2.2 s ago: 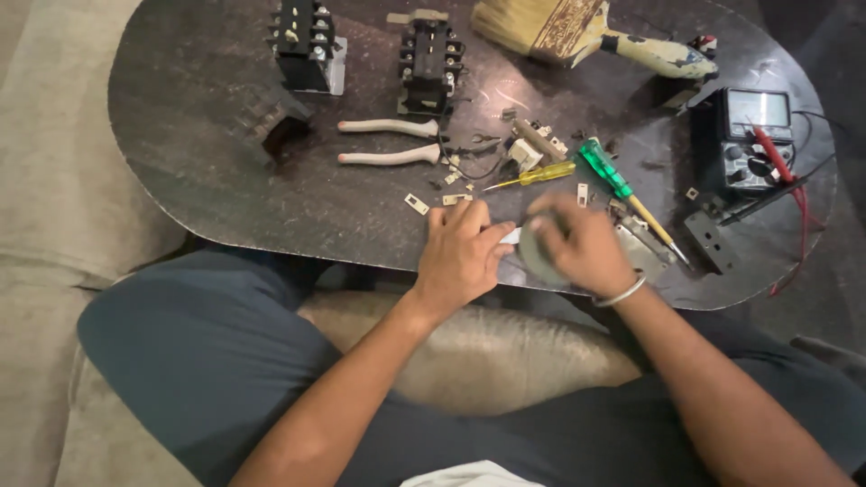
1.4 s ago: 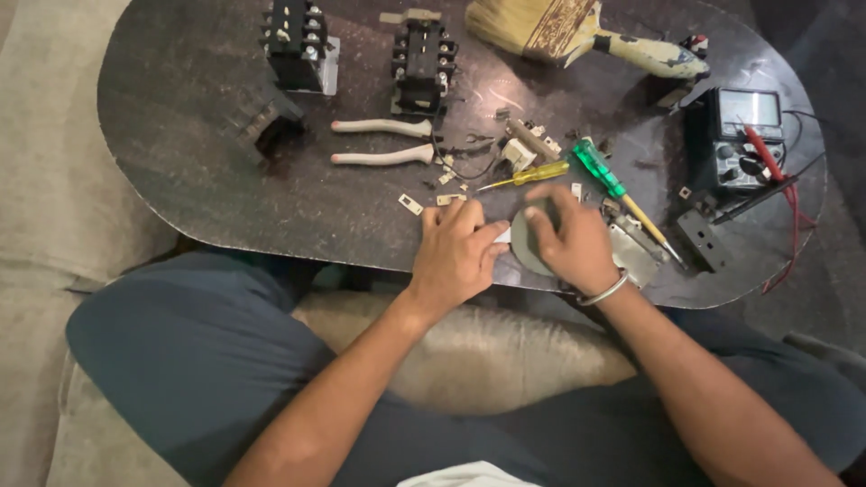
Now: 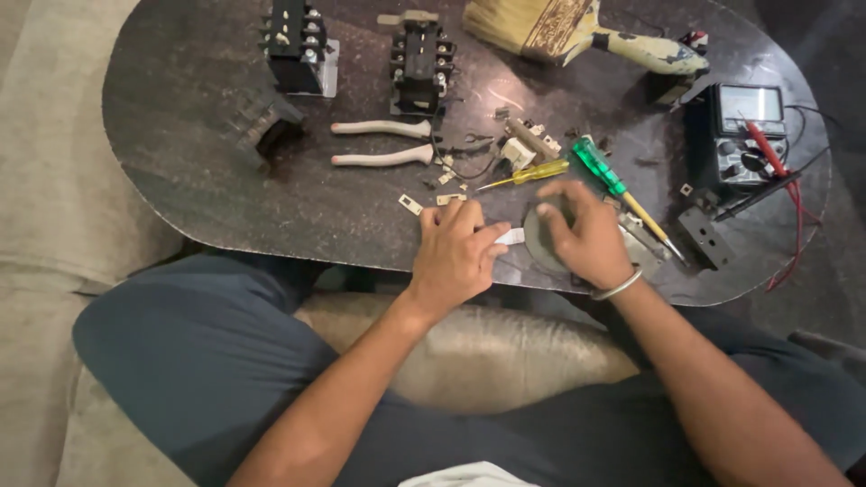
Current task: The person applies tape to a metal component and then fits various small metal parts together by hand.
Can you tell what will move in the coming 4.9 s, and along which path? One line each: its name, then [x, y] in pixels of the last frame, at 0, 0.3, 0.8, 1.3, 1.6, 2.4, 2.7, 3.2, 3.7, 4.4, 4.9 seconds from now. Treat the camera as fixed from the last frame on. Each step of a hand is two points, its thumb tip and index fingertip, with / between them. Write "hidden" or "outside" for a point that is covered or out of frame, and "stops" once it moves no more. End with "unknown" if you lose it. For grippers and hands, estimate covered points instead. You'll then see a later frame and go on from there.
grey abrasive disc with yellow centre: [553, 239] [574, 240] [535, 257] [533, 260] [547, 243] [539, 271] [533, 274] [534, 268] [535, 245] [535, 236] [541, 234]
left hand: [506, 249]/[510, 230] [504, 250]/[509, 229] [503, 245]/[510, 226] [495, 246]/[501, 228] [494, 249]/[495, 236] [493, 248]/[492, 236] [493, 249]/[491, 235] [499, 250]/[492, 236] [503, 265]/[493, 230] [499, 257]/[485, 246] [495, 257]/[482, 250]
right hand: [542, 210]/[544, 194] [561, 216]/[572, 200] [528, 291]/[524, 246] [524, 305]/[525, 266] [529, 285]/[539, 260] [526, 300]/[530, 264] [519, 306]/[528, 277] [516, 294]/[527, 257] [512, 275]/[521, 227] [518, 266]/[523, 217] [519, 259]/[529, 213]

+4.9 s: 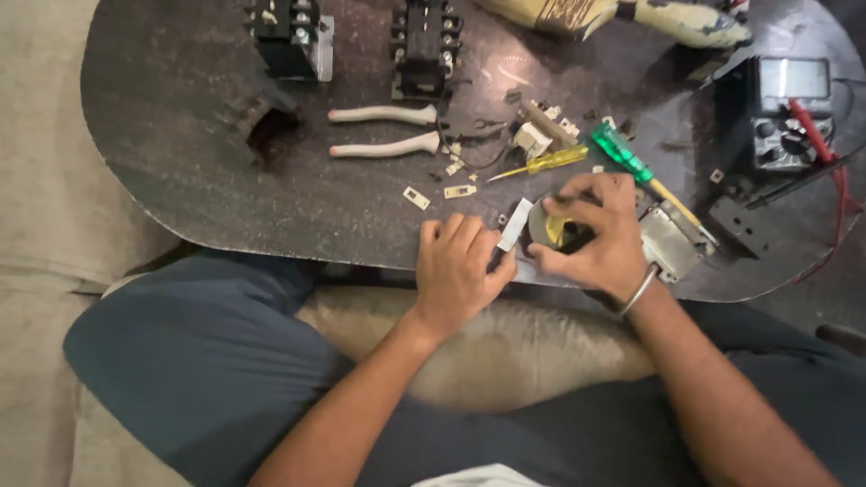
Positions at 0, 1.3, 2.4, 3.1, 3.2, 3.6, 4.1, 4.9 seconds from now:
grey abrasive disc with yellow centre: [560, 227] [550, 238] [553, 239] [549, 244] [558, 234] [548, 247] [558, 238] [556, 235]
right hand: [535, 253]/[547, 204] [532, 272]/[537, 223] [536, 269]/[540, 221] [533, 277]/[534, 229] [539, 265]/[546, 216] [533, 281]/[537, 233] [536, 265]/[546, 217] [536, 266]/[545, 216]

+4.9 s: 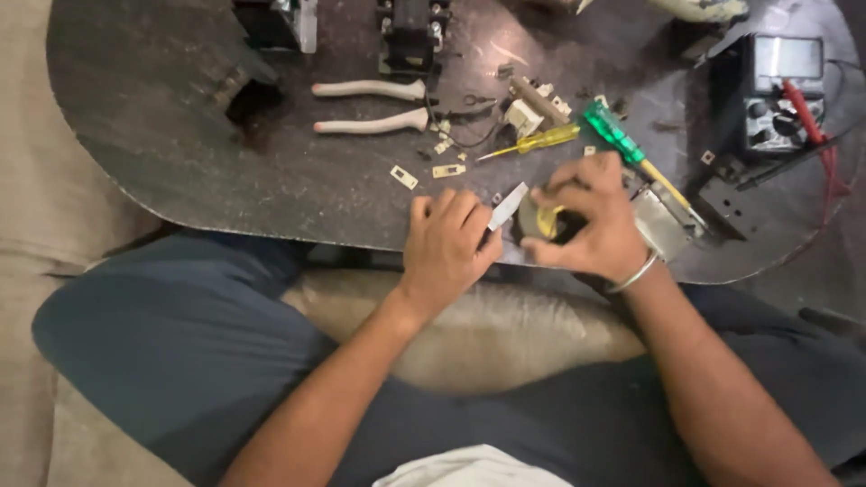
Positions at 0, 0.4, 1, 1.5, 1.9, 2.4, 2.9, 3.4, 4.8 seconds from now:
grey abrasive disc with yellow centre: [551, 218] [540, 229] [543, 218] [548, 218] [545, 228] [553, 227] [554, 228] [549, 236] [539, 231]
right hand: [529, 249]/[540, 198] [524, 263]/[527, 218] [526, 246]/[542, 212] [525, 249]/[538, 197] [528, 258]/[535, 211] [529, 251]/[540, 207] [530, 253]/[544, 208] [527, 266]/[535, 216] [523, 259]/[528, 211]

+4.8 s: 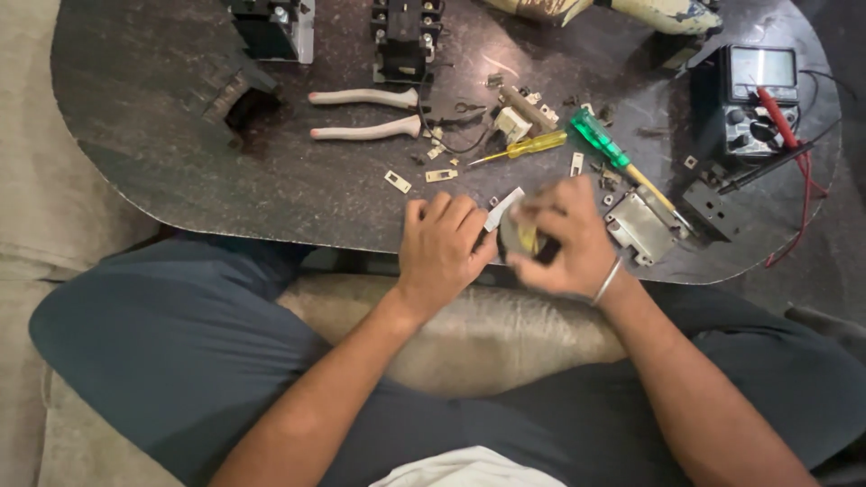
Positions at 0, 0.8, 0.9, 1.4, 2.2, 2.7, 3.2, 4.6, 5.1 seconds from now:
grey abrasive disc with yellow centre: [529, 235] [540, 212] [544, 212] [538, 221] [527, 214] [526, 211] [534, 211] [552, 206] [529, 224]
metal core block with shiny face: [502, 211] [504, 212] [504, 211] [501, 229] [489, 228] [492, 222] [495, 220] [503, 217] [494, 216]
right hand: [514, 263]/[518, 216] [520, 236]/[530, 191] [521, 233]/[535, 191] [514, 239]/[534, 202] [507, 224]/[525, 195] [508, 225]/[525, 193] [511, 224]/[527, 197] [524, 215]/[545, 188] [512, 243]/[523, 207]

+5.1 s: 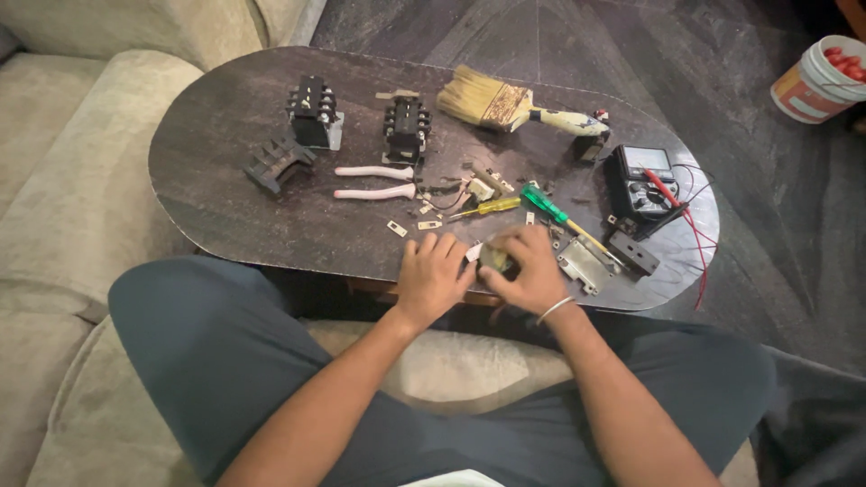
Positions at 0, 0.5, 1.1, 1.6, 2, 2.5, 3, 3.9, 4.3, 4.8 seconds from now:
grey abrasive disc with yellow centre: [499, 258] [501, 257] [493, 265] [508, 255] [512, 252] [505, 254] [482, 268] [517, 257] [492, 274] [506, 261]
right hand: [487, 275]/[493, 246] [490, 270]/[496, 245] [482, 281]/[488, 254] [492, 264]/[503, 243] [497, 261]/[508, 239] [490, 269]/[499, 246] [473, 288]/[480, 262] [501, 267]/[509, 242] [485, 297]/[486, 267] [498, 281]/[505, 255]

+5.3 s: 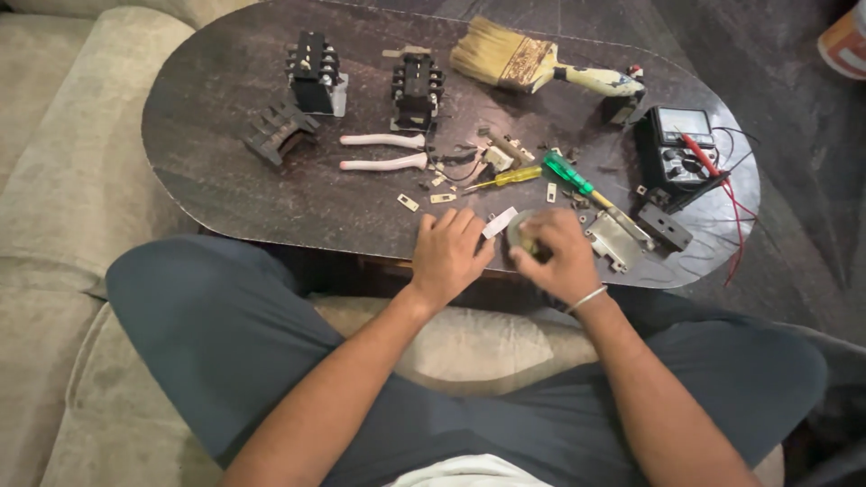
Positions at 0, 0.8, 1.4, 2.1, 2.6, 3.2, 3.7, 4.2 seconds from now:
grey abrasive disc with yellow centre: [529, 238] [514, 245] [508, 254] [505, 250] [503, 250] [514, 236] [522, 245] [581, 233]
left hand: [492, 241]/[481, 234] [492, 242]/[482, 235] [486, 251]/[485, 237] [484, 252]/[484, 233] [481, 248]/[483, 234] [493, 248]/[484, 233] [496, 239]/[483, 229] [507, 244]/[498, 225]
right hand: [516, 252]/[525, 229] [506, 264]/[516, 237] [504, 277]/[509, 252] [501, 277]/[501, 249] [499, 279]/[502, 252] [506, 259]/[515, 238] [514, 259]/[519, 237] [563, 216]/[573, 213]

